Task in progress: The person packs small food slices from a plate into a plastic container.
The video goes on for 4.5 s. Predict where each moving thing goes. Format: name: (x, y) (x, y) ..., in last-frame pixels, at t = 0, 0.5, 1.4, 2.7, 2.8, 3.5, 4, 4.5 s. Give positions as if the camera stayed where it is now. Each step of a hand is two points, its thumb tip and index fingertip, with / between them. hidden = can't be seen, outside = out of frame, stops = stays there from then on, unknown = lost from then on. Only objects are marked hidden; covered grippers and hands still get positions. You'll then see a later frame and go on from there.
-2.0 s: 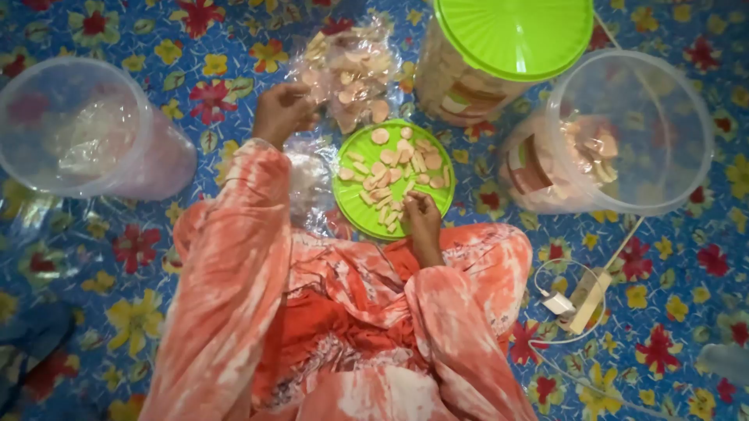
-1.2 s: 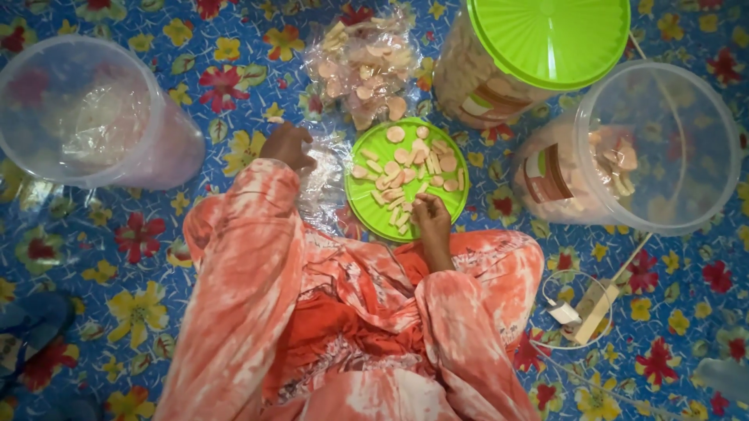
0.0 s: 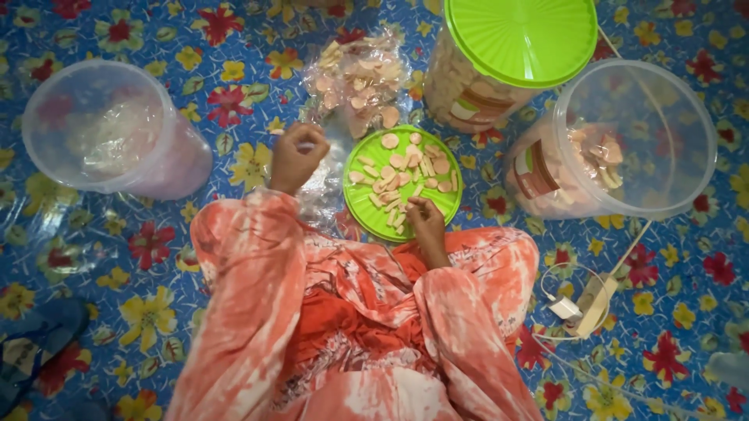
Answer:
small clear plastic bag: (321, 161) (395, 195) (403, 209) (408, 211) (410, 206) (406, 211) (404, 196) (403, 197)
pink food slices: hidden hidden hidden hidden hidden (441, 164) (438, 165) (432, 178)
left hand: (328, 144)/(324, 142) (389, 181)/(389, 184) (406, 203)/(406, 198) (395, 209)/(401, 194) (397, 199)/(402, 181) (405, 210)/(403, 197) (397, 196)/(396, 185) (396, 197)/(397, 185)
right hand: (409, 205)/(410, 198) (410, 200)/(409, 194) (403, 210)/(406, 208) (430, 218)/(422, 218) (432, 219)/(426, 220) (415, 208)/(410, 198) (440, 171)/(441, 163) (433, 185)/(435, 174)

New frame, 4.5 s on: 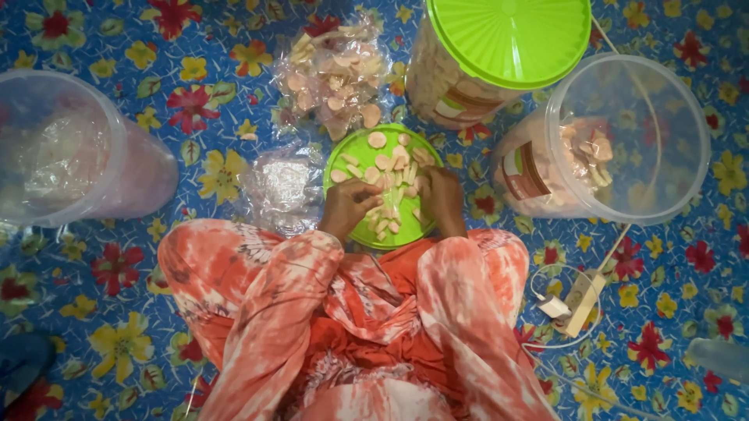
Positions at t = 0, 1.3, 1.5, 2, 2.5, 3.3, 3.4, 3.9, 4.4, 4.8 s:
pink food slices: (419, 179) (393, 212) (391, 211) hidden hidden hidden hidden hidden hidden hidden
left hand: (381, 203)/(382, 190) (385, 215)/(388, 198) (388, 216)/(391, 195) (385, 210)/(391, 194) (383, 206)/(389, 189) (387, 210)/(391, 197) (388, 213)/(392, 198) (392, 216)/(393, 200) (386, 205)/(387, 191) (385, 203)/(386, 187)
right hand: (420, 184)/(422, 172) (395, 212)/(400, 202) (401, 209)/(403, 203) (404, 207)/(404, 201) (420, 209)/(423, 201) (409, 209)/(412, 200) (407, 210)/(411, 203) (401, 214)/(405, 203) (416, 182)/(415, 172) (410, 171)/(402, 153)

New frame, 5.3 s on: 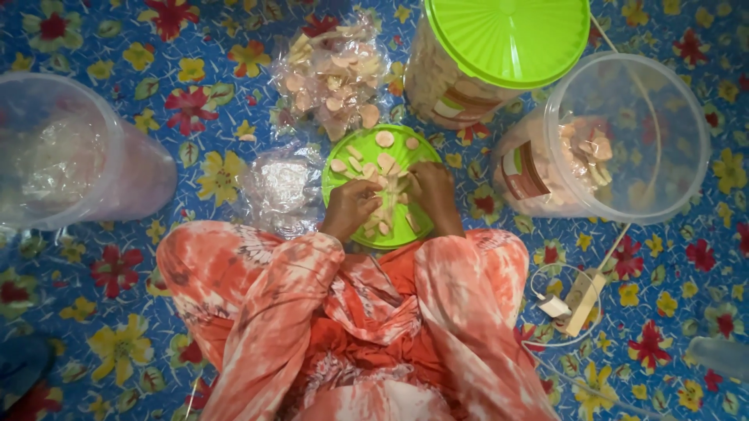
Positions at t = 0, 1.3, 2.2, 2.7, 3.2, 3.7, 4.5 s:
small clear plastic bag: (385, 205) (387, 211) (377, 222) (376, 223) (384, 217) (385, 210) (341, 77)
left hand: (382, 204)/(383, 188) (383, 213)/(378, 175) (383, 208)/(382, 200) (387, 208)/(388, 200) (377, 204)/(377, 201) (373, 200)/(373, 198) (340, 70)/(328, 55)
right hand: (407, 177)/(409, 172) (392, 215)/(402, 197) (390, 216)/(390, 209) (387, 219)/(388, 212) (394, 215)/(403, 202) (399, 212)/(409, 199) (412, 202)/(413, 194)

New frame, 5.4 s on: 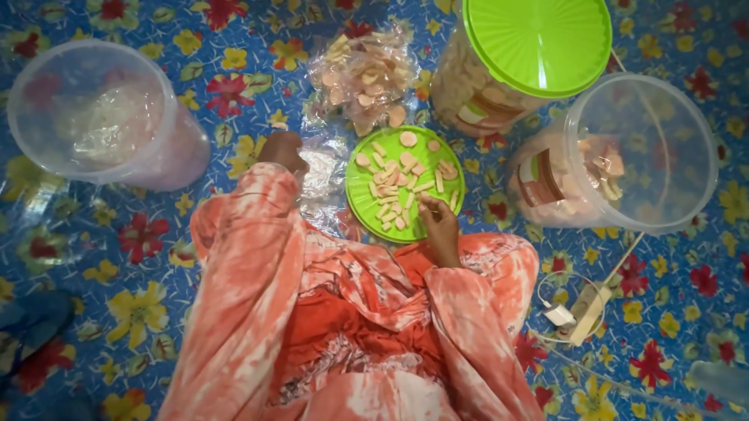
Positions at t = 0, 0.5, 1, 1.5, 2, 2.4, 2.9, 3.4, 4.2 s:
small clear plastic bag: hidden (323, 164) (333, 156) (318, 162) (315, 148) (325, 137) (405, 194) (404, 193) (407, 211)
left hand: (307, 168)/(302, 147) (307, 165)/(308, 153) (316, 146)/(327, 132) (299, 148)/(300, 151) (298, 140)/(293, 135) (315, 132)/(307, 124) (401, 196)/(395, 191) (397, 182)/(391, 181) (415, 210)/(414, 203)

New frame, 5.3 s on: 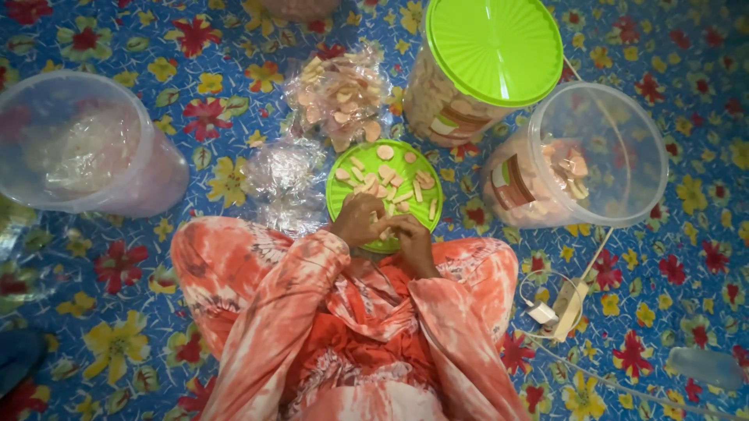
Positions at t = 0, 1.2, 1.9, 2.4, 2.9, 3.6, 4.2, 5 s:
small clear plastic bag: (385, 225) (389, 201) (340, 161) (344, 161) (346, 160) (354, 180) (362, 199) (382, 215)
left hand: (392, 220)/(379, 219) (384, 201)/(384, 189) (331, 157)/(322, 148) (335, 156)/(327, 148) (338, 159)/(330, 151) (349, 173)/(343, 164) (356, 191)/(354, 180) (376, 214)/(379, 204)
right hand: (394, 227)/(384, 224) (407, 208)/(403, 200) (345, 195)/(338, 178) (364, 202)/(361, 193) (365, 175)/(367, 146) (376, 202)/(375, 185) (374, 208)/(377, 199) (399, 213)/(400, 207)

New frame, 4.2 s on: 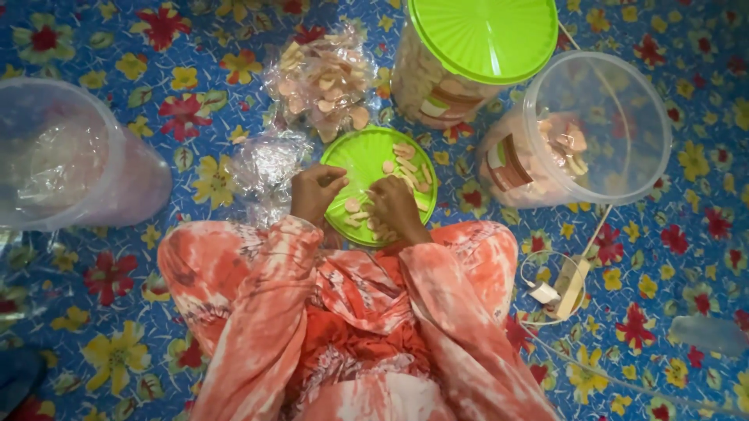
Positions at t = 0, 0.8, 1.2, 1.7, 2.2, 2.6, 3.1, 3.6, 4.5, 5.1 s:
small clear plastic bag: (355, 189) (377, 205) (379, 202) (378, 202) (351, 184) (356, 190) (370, 196) (379, 200) (377, 205) (365, 197)
round pink food slice: (378, 196) (388, 201) (382, 200) (375, 198) (345, 178) (349, 184) (359, 192) (368, 195) (369, 198) (355, 189)
left hand: (348, 182)/(345, 171) (371, 204)/(373, 194) (377, 207)/(380, 190) (378, 206)/(385, 187) (354, 180)/(351, 161) (360, 192)/(360, 172) (370, 202)/(369, 182) (375, 204)/(377, 184) (379, 206)/(384, 186) (365, 198)/(370, 178)
right hand: (369, 197)/(371, 188) (395, 201)/(396, 194) (391, 201)/(392, 194) (388, 204)/(391, 189) (412, 203)/(411, 190) (391, 215)/(389, 206) (396, 198)/(396, 200) (395, 197)/(402, 191) (386, 202)/(391, 193) (373, 225)/(375, 216)

